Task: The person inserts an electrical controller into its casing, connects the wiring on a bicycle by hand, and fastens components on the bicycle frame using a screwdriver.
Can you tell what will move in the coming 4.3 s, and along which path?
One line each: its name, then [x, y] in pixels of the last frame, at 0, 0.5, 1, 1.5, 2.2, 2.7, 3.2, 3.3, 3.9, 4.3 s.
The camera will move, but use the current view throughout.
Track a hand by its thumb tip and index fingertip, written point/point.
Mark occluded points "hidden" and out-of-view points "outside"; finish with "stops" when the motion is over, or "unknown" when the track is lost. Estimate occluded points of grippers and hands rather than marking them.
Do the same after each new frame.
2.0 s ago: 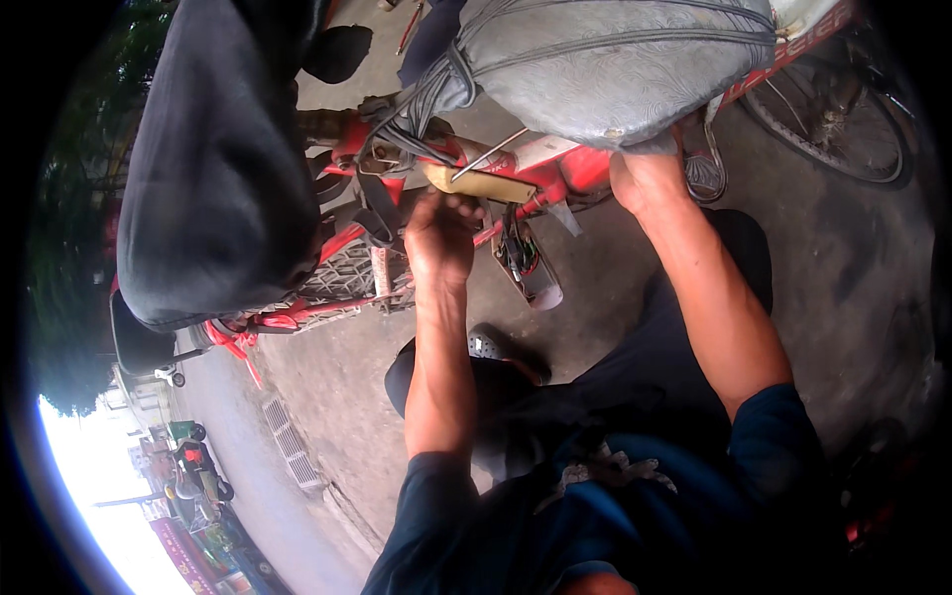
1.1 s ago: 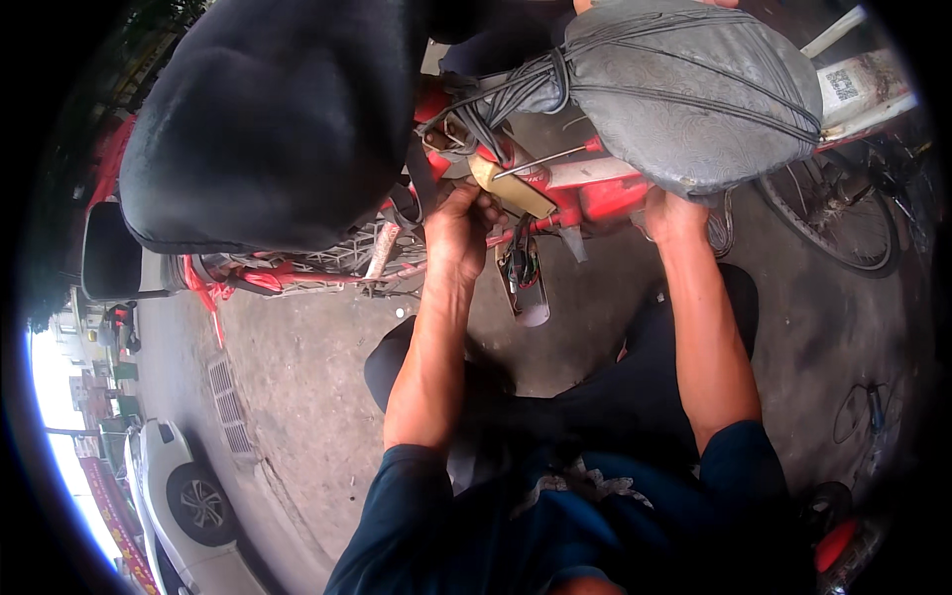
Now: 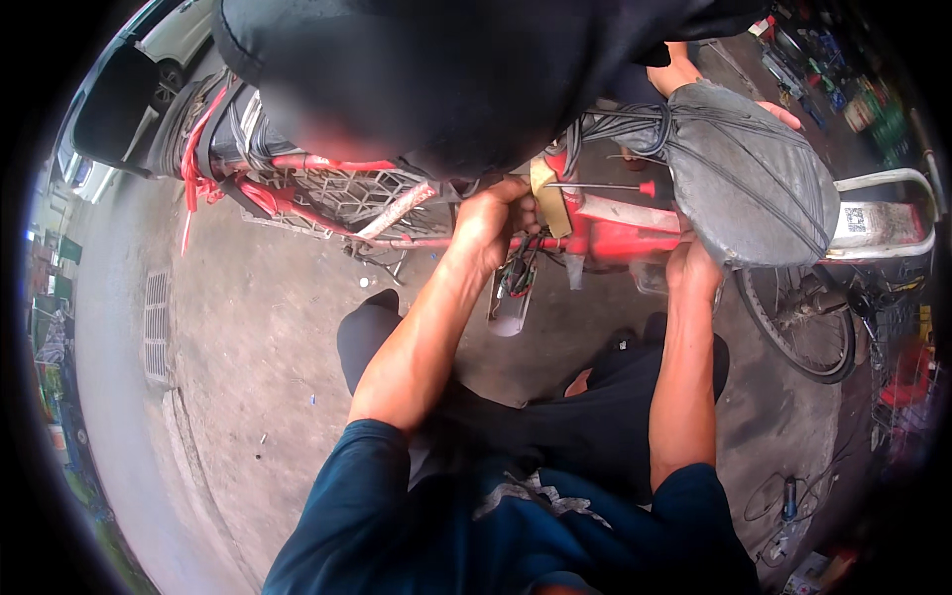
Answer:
screwdriver with red and black handle: [637, 187] [642, 183] [643, 185] [644, 183] [648, 184] [675, 182] [678, 177] [682, 176] [654, 187] [670, 178]
left hand: [522, 180]/[530, 184] [523, 181]/[533, 186] [523, 182]/[534, 186] [527, 178]/[534, 186] [530, 197]/[540, 190] [546, 200]/[554, 184] [542, 196]/[548, 182] [553, 191]/[561, 178] [542, 204]/[549, 192] [549, 203]/[564, 189]
right hand: [715, 204]/[718, 195] [715, 195]/[721, 183] [720, 200]/[723, 187] [720, 200]/[722, 187] [718, 201]/[718, 188] [738, 193]/[730, 176] [734, 190]/[724, 180] [739, 189]/[730, 179] [718, 199]/[715, 188] [722, 198]/[715, 187]

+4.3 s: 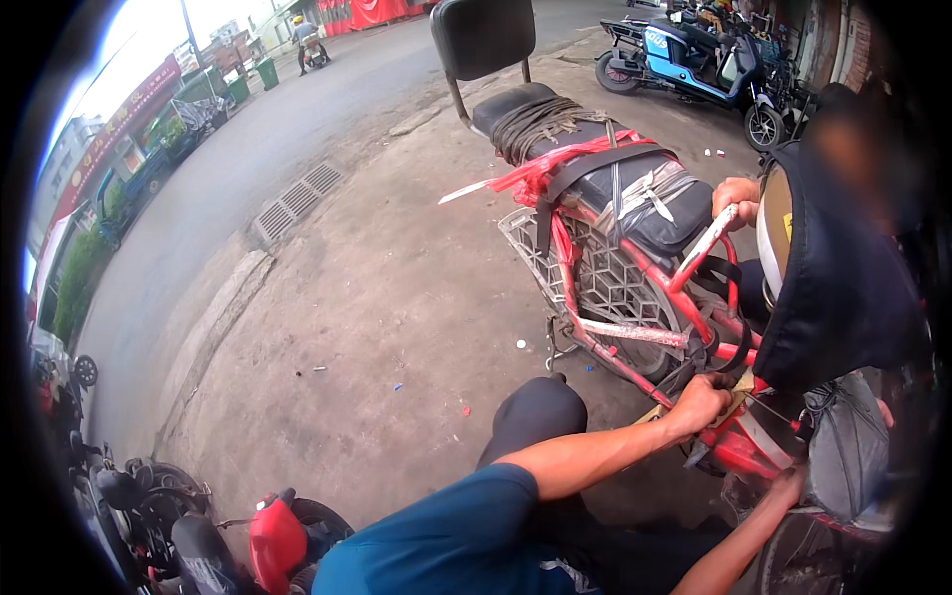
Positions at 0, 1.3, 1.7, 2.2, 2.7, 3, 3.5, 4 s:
screwdriver with red and black handle: [788, 422] [796, 420] [793, 424] [788, 418] [775, 419] [766, 430] [745, 441] [754, 455]
left hand: [727, 397]/[739, 393] [733, 396]/[743, 386] [730, 399]/[739, 388] [730, 393]/[740, 385] [722, 394]/[729, 382] [707, 395]/[712, 388] [688, 417]/[694, 411] [697, 435]/[705, 418]
right hand: [812, 457]/[812, 446] [817, 443]/[815, 432] [816, 441]/[816, 425] [815, 446]/[810, 429] [820, 451]/[820, 438] [809, 456]/[812, 449] [783, 452]/[789, 450] [783, 470]/[792, 474]

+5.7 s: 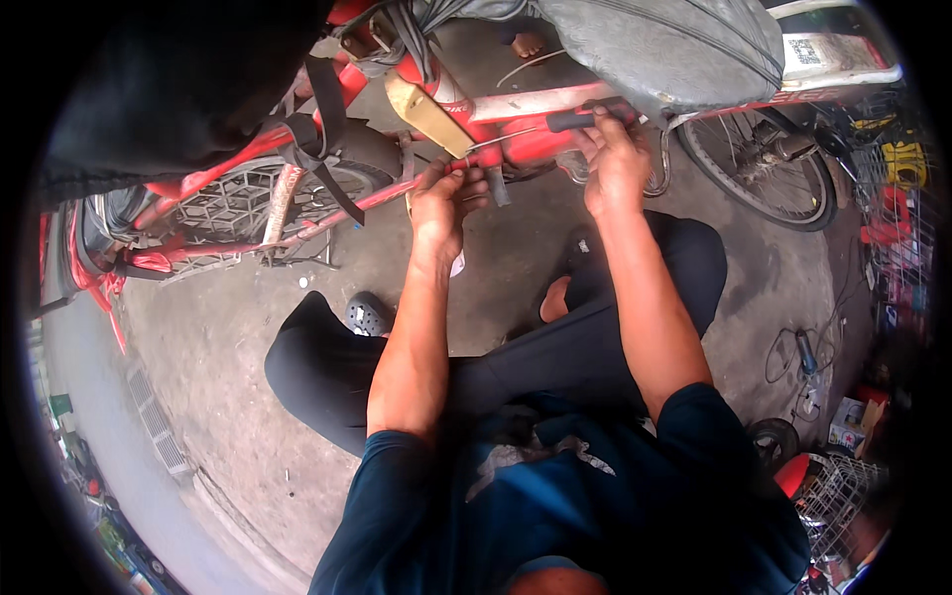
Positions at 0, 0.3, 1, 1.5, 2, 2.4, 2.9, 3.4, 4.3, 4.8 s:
screwdriver with red and black handle: [546, 125] [543, 124] [547, 148] [541, 170] [545, 152] [549, 147] [543, 146] [543, 145] [548, 144] [560, 145]
right hand: [600, 110]/[608, 104] [589, 106]/[595, 103] [591, 136]/[591, 141] [584, 166]/[580, 173] [589, 147]/[584, 149] [595, 142]/[586, 140] [604, 134]/[598, 139] [609, 132]/[601, 138] [611, 139]/[617, 140] [622, 134]/[623, 135]

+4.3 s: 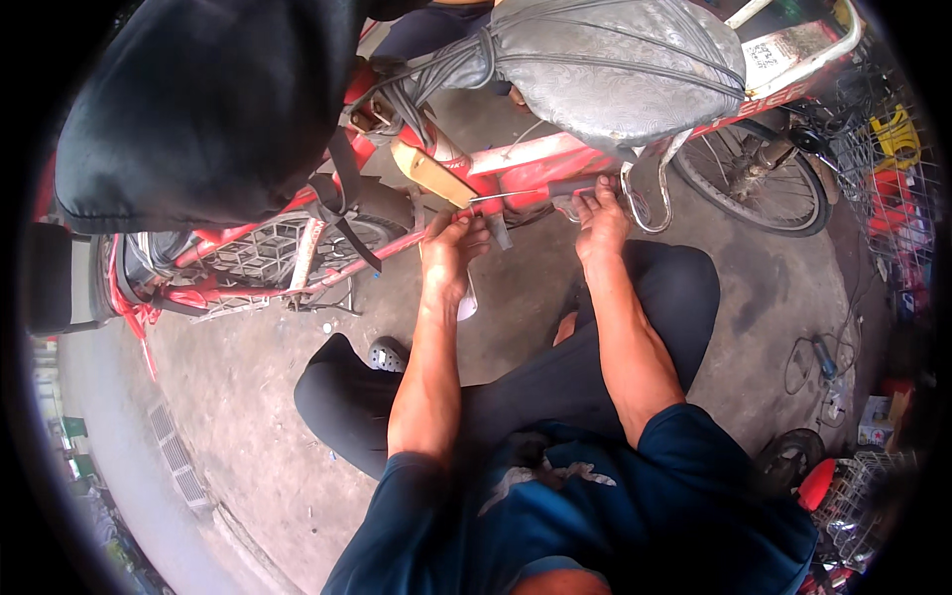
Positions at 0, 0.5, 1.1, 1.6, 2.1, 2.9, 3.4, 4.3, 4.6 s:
screwdriver with red and black handle: [544, 189] [557, 188] [588, 178] [604, 180] [582, 181] [532, 181] [539, 192] stops
left hand: [464, 221]/[470, 208] [460, 214]/[473, 210] [454, 202]/[459, 197] [476, 202]/[476, 189] [468, 200]/[469, 192] [512, 179]/[528, 180] [517, 185]/[530, 189] [518, 188]/[531, 193] [453, 225]/[458, 225]
right hand: [601, 178]/[608, 178] [611, 171]/[614, 172] [633, 165]/[626, 163] [645, 168]/[632, 164] [638, 173]/[629, 163] [623, 195]/[610, 186] [643, 216]/[626, 203] [606, 174]/[602, 177] [613, 174]/[607, 173]

